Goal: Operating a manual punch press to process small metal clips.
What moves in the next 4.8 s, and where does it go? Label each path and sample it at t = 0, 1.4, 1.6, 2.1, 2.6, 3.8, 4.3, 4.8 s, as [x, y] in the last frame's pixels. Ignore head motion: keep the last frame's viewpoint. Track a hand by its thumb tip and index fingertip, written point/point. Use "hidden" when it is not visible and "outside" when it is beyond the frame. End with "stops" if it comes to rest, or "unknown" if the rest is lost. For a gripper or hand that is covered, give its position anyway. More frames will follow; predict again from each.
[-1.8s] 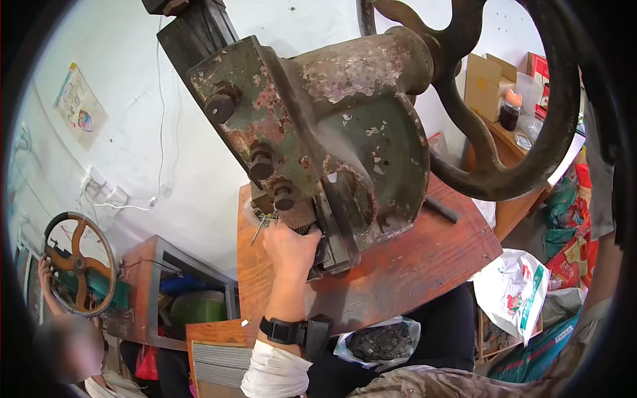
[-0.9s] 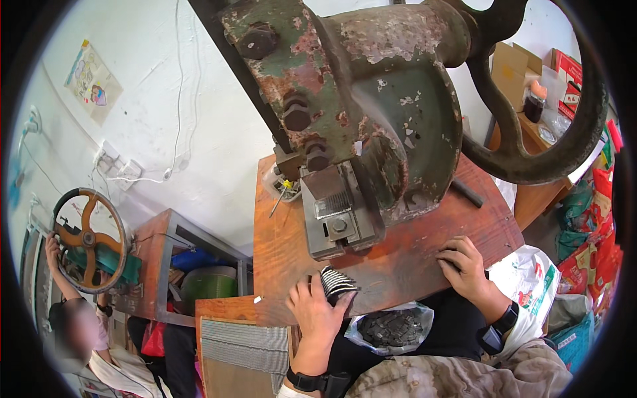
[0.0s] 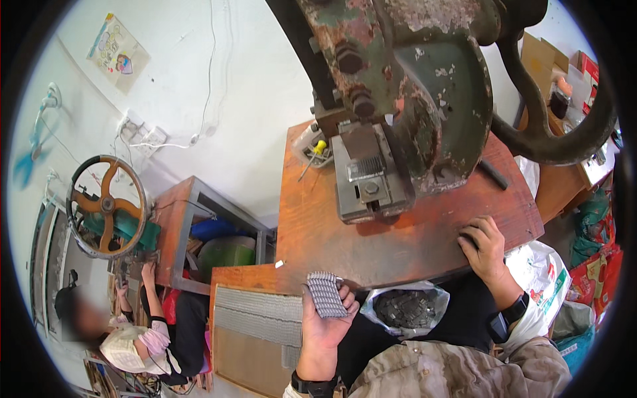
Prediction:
stack of small metal clips: [291, 356] [297, 356] [295, 356] [273, 353] [344, 164] [367, 171] [371, 169] [362, 172]
left hand: [299, 284]/[335, 284] [299, 363]/[287, 353] [300, 366]/[287, 355] [279, 357]/[270, 354] [355, 177]/[336, 172] [350, 171]/[346, 151] [356, 175]/[351, 151] [355, 172]/[351, 155]

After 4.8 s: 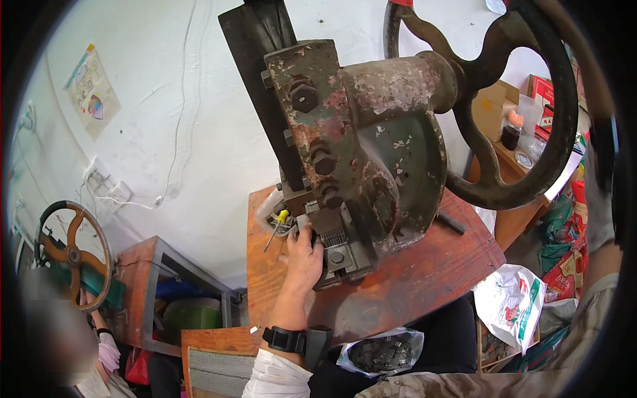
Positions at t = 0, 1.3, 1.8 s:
left hand: [329, 236]/[324, 219] [318, 246]/[322, 225] [344, 233]/[320, 221]
right hand: outside [567, 130]/[565, 113] unknown

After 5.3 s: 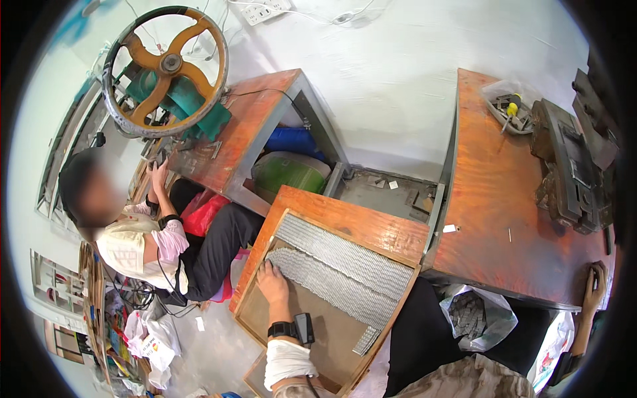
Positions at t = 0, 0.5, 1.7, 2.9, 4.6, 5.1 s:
stack of small metal clips: [275, 259] [267, 264] [547, 142] [557, 167] [562, 182] [550, 157]
left hand: [276, 265]/[266, 259] [269, 272]/[259, 265] [562, 166]/[545, 147] [548, 162]/[553, 146] [554, 172]/[555, 155] [567, 167]/[548, 139]
right hand: [594, 275]/[596, 269] [596, 275]/[597, 268] [583, 277]/[588, 271] [565, 183]/[577, 151] unknown

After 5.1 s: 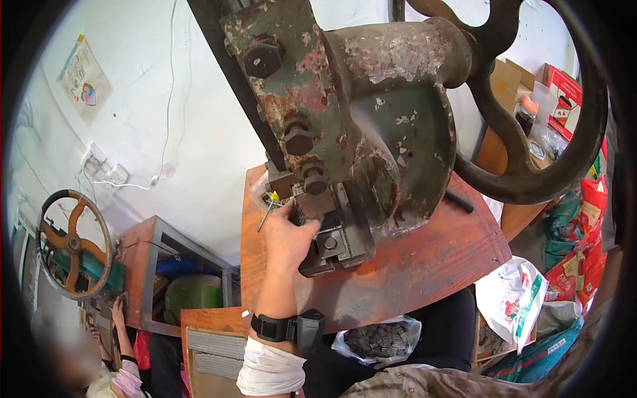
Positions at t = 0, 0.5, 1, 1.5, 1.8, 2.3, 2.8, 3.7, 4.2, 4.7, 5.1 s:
stack of small metal clips: [310, 216] [289, 288] [296, 292] [317, 346] [356, 355] hidden hidden hidden hidden hidden hidden
stack of small metal clips: hidden hidden hidden hidden hidden [205, 360] [206, 362] [196, 356] [296, 214] [319, 220] [327, 218]
left hand: [320, 218]/[301, 204] [285, 303]/[274, 287] [303, 296]/[289, 289] [288, 335]/[324, 332] [353, 355]/[357, 348] [207, 366]/[197, 365] [210, 366]/[201, 362] [197, 357]/[193, 356] [303, 234]/[288, 223] [301, 217]/[302, 205] [308, 218]/[305, 198]

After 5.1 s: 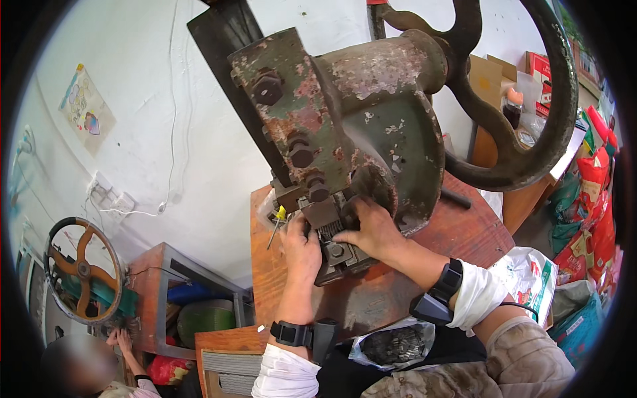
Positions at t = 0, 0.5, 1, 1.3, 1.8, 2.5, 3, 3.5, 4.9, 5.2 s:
stack of small metal clips: [329, 231] [332, 229] [328, 235] [329, 234] [330, 230] [331, 231] [334, 229] [340, 230] [340, 230] [298, 230]
left hand: [311, 232]/[307, 214] [313, 230]/[310, 215] [313, 231]/[307, 214] [314, 232]/[309, 217] [316, 234]/[311, 215] [314, 235]/[310, 220] [319, 230]/[316, 215] [326, 234]/[326, 218] [338, 235]/[327, 217] [314, 234]/[299, 223]
right hand: [336, 242]/[347, 209] [331, 241]/[344, 199] [330, 247]/[323, 222] [329, 248]/[329, 220] [330, 244]/[337, 202] [392, 234]/[389, 194] [333, 244]/[346, 197] outside unknown

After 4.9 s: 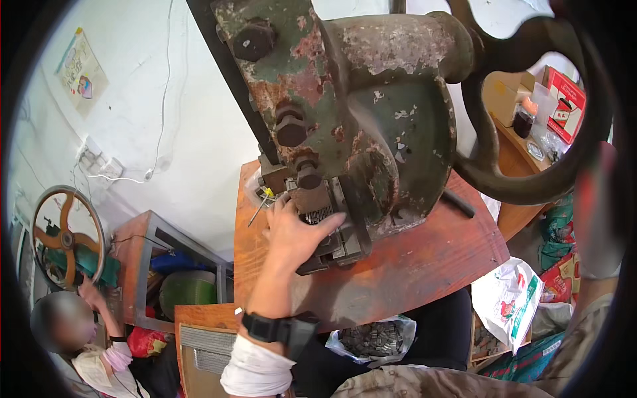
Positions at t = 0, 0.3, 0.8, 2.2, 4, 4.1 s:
stack of small metal clips: [317, 215] [298, 206] [281, 297] [350, 351] hidden hidden
left hand: [340, 219]/[331, 197] [315, 214]/[300, 200] [291, 304]/[270, 293] [340, 345]/[352, 342] [201, 344]/[197, 337] [203, 338]/[199, 330]

